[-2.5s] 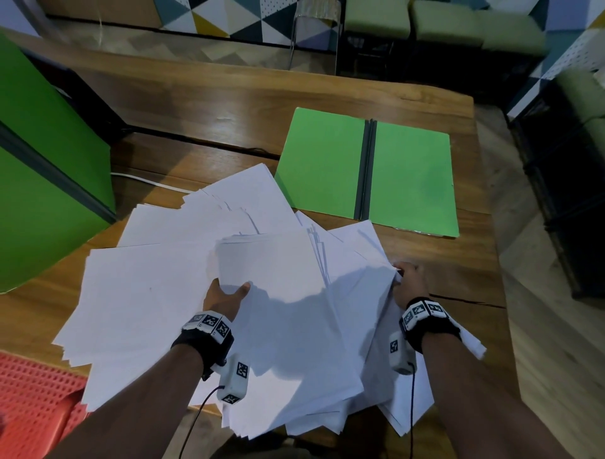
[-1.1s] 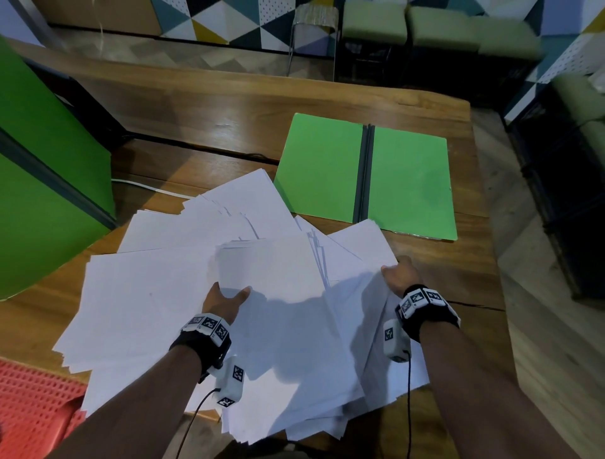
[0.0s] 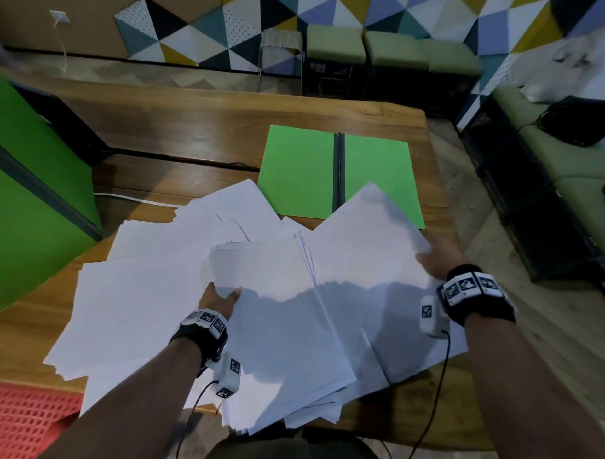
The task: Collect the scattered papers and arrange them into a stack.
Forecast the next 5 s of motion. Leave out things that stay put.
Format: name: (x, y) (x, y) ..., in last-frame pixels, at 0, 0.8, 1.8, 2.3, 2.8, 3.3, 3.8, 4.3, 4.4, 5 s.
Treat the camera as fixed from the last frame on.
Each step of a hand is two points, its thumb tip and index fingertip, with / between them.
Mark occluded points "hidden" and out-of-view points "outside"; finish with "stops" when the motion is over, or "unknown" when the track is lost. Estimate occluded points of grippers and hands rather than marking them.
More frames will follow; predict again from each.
stack of white papers: (276, 329) (280, 356) (284, 342) (270, 336) (278, 323) (272, 320) stops
bunch of white sheets: (388, 284) (359, 261) (284, 273) (318, 272) hidden hidden hidden hidden hidden hidden
few white sheets: hidden hidden (350, 230) (350, 230) (350, 230) (350, 230) (350, 230) (345, 248) (348, 250) (346, 244)
left hand: (241, 288)/(225, 287) (234, 284)/(224, 286) (248, 298)/(218, 286) (244, 307)/(216, 284) (242, 284)/(218, 283) (240, 294)/(224, 283) (241, 290)/(225, 279) (236, 290)/(218, 279) stops
right hand: (421, 255)/(418, 239) (421, 243)/(418, 230) (316, 226)/(286, 218) (362, 252)/(363, 240) (319, 291)/(321, 271) (333, 277)/(345, 270) (319, 278)/(326, 279) (394, 269)/(398, 276) (400, 272)/(407, 280) (375, 281)/(381, 275)

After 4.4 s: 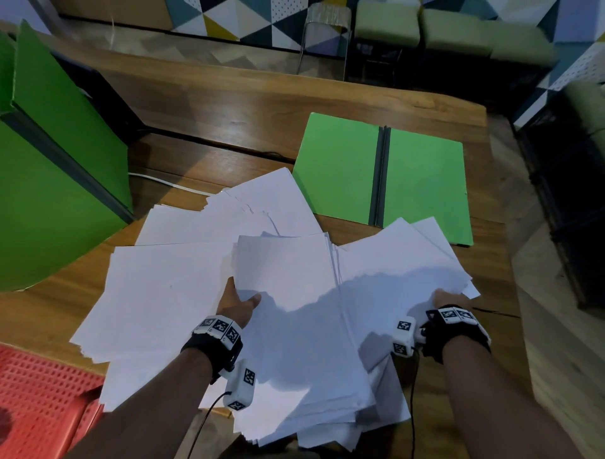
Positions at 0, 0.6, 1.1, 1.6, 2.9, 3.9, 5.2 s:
stack of white papers: (293, 327) (292, 327) (292, 328) (293, 327) (298, 335) (295, 329) (279, 325)
few white sheets: (397, 282) (400, 281) (401, 281) (398, 277) (313, 344) hidden hidden
left hand: (259, 293)/(244, 278) (259, 288)/(244, 281) (258, 288)/(244, 281) (258, 288)/(244, 282) (250, 278)/(240, 281) (249, 236)/(249, 238) (249, 296)/(238, 282)
right hand: (440, 294)/(446, 303) (410, 300)/(418, 294) (403, 302)/(413, 298) (399, 292)/(409, 285) (365, 274)/(368, 265) (342, 283)/(337, 264) (345, 315)/(365, 293)

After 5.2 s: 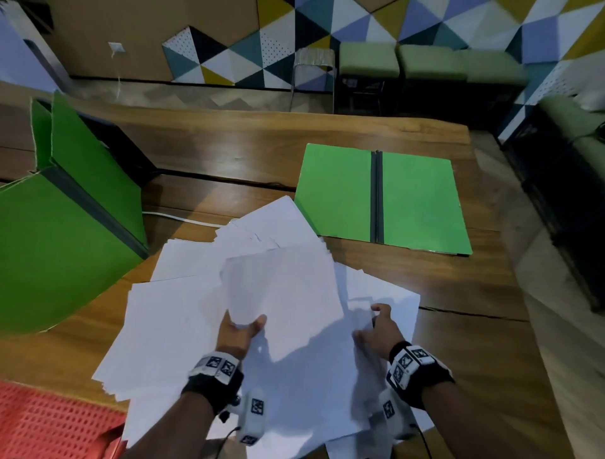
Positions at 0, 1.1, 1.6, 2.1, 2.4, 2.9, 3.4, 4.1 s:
stack of white papers: (295, 345) (247, 341) (236, 342) (227, 345) (230, 343) (237, 343) (245, 346) (237, 345)
bunch of white sheets: hidden (318, 319) (314, 318) (305, 303) (295, 305) (308, 311) (366, 329) (335, 315)
left hand: (264, 319)/(253, 306) (211, 331)/(204, 326) (200, 328)/(186, 319) (180, 333)/(167, 328) (191, 332)/(182, 327) (201, 332)/(193, 327) (204, 329)/(196, 317) (197, 331)/(186, 325)
right hand: (357, 332)/(375, 308) (310, 324)/(304, 301) (309, 308)/(308, 289) (310, 299)/(319, 282) (294, 296)/(308, 275) (317, 303)/(326, 288) (400, 314)/(411, 289) (340, 279)/(342, 261)

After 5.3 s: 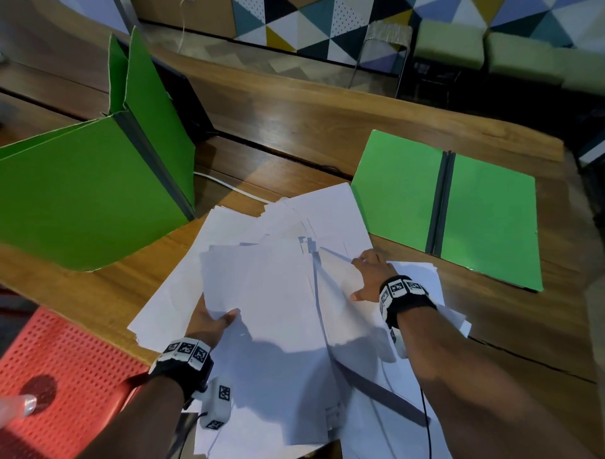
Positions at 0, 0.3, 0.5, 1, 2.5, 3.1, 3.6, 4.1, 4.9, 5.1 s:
stack of white papers: (272, 339) (273, 342) (270, 340) (275, 338) (274, 321) (285, 340) (286, 332) (271, 331) (274, 317) (273, 317)
bunch of white sheets: (359, 326) (360, 322) (359, 317) (403, 260) (288, 290) hidden hidden hidden hidden hidden
left hand: (238, 310)/(231, 298) (241, 314)/(232, 300) (240, 311)/(225, 291) (239, 312)/(228, 293) (238, 295)/(225, 285) (240, 293)/(227, 286) (225, 287)/(228, 291) (234, 285)/(207, 273) (236, 256)/(226, 244) (236, 255)/(226, 244)
right hand: (350, 298)/(354, 262) (351, 281)/(343, 249) (352, 276)/(349, 253) (465, 222)/(466, 231) (314, 245)/(325, 232) (341, 292)/(346, 275) (340, 270)/(354, 259) (302, 282)/(323, 279) (292, 257)/(296, 224) (292, 258)/(294, 232)

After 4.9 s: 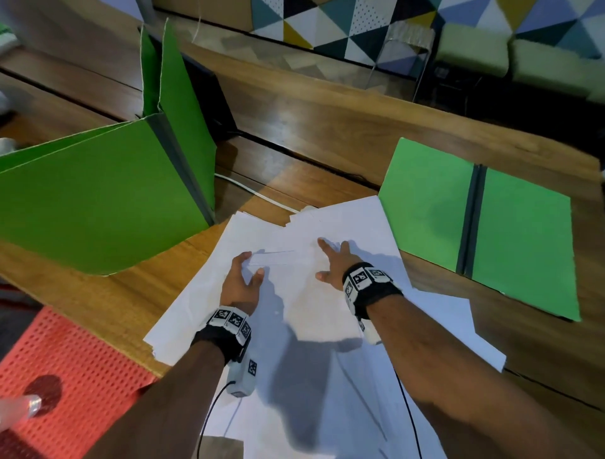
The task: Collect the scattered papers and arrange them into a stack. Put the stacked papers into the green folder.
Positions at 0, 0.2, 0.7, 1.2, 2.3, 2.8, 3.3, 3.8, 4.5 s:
stack of white papers: (298, 336) (297, 336) (305, 336) (350, 343) (440, 381) (436, 385) (448, 382) (475, 389) (485, 396)
fanned bunch of white sheets: hidden hidden hidden hidden (323, 347) (322, 345) (316, 339) (305, 335) (285, 318)
left hand: (260, 268)/(250, 254) (260, 267)/(249, 254) (278, 292)/(252, 268) (319, 291)/(307, 269) (295, 328)/(242, 319) (298, 337)/(275, 330) (269, 317)/(253, 309) (264, 322)/(246, 311) (232, 300)/(226, 300)
right hand: (318, 272)/(322, 237) (318, 273)/(320, 244) (322, 285)/(332, 254) (384, 328)/(388, 320) (477, 354)/(483, 345) (478, 367)/(487, 359) (491, 361)/(500, 364) (523, 373)/(528, 369) (536, 382)/(542, 377)

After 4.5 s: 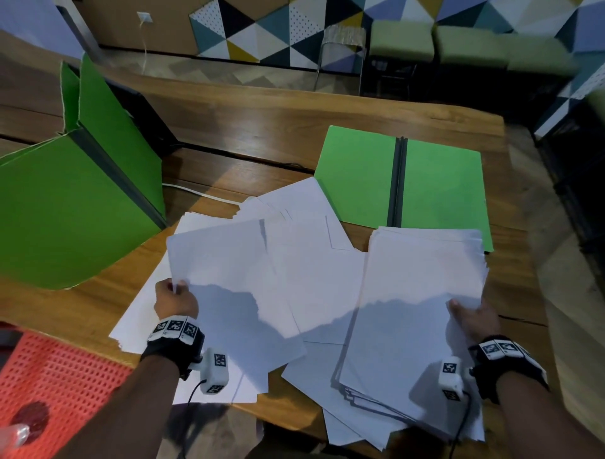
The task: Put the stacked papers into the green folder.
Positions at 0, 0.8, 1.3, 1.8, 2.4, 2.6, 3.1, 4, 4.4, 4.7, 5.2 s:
stack of white papers: (418, 326) (444, 330) (446, 328) (434, 331) (427, 328) (426, 327) stops
fanned bunch of white sheets: (236, 293) (333, 296) (327, 291) (263, 273) (265, 277) (269, 279) (277, 274) (266, 263) (262, 258) (264, 263) (266, 270)
left hand: (181, 284)/(178, 287) (289, 319)/(288, 323) (296, 306)/(287, 310) (220, 297)/(214, 296) (203, 302)/(191, 321) (229, 322)/(214, 324) (301, 275)/(293, 300) unknown
right hand: (452, 303)/(460, 300) (477, 313)/(488, 315) (475, 311)/(488, 317) (465, 306)/(485, 307) (458, 303)/(473, 304) (460, 306)/(475, 301) (461, 302)/(471, 300) (460, 303)/(471, 302) (457, 298)/(467, 297) (457, 297)/(465, 296) (454, 301)/(462, 297)

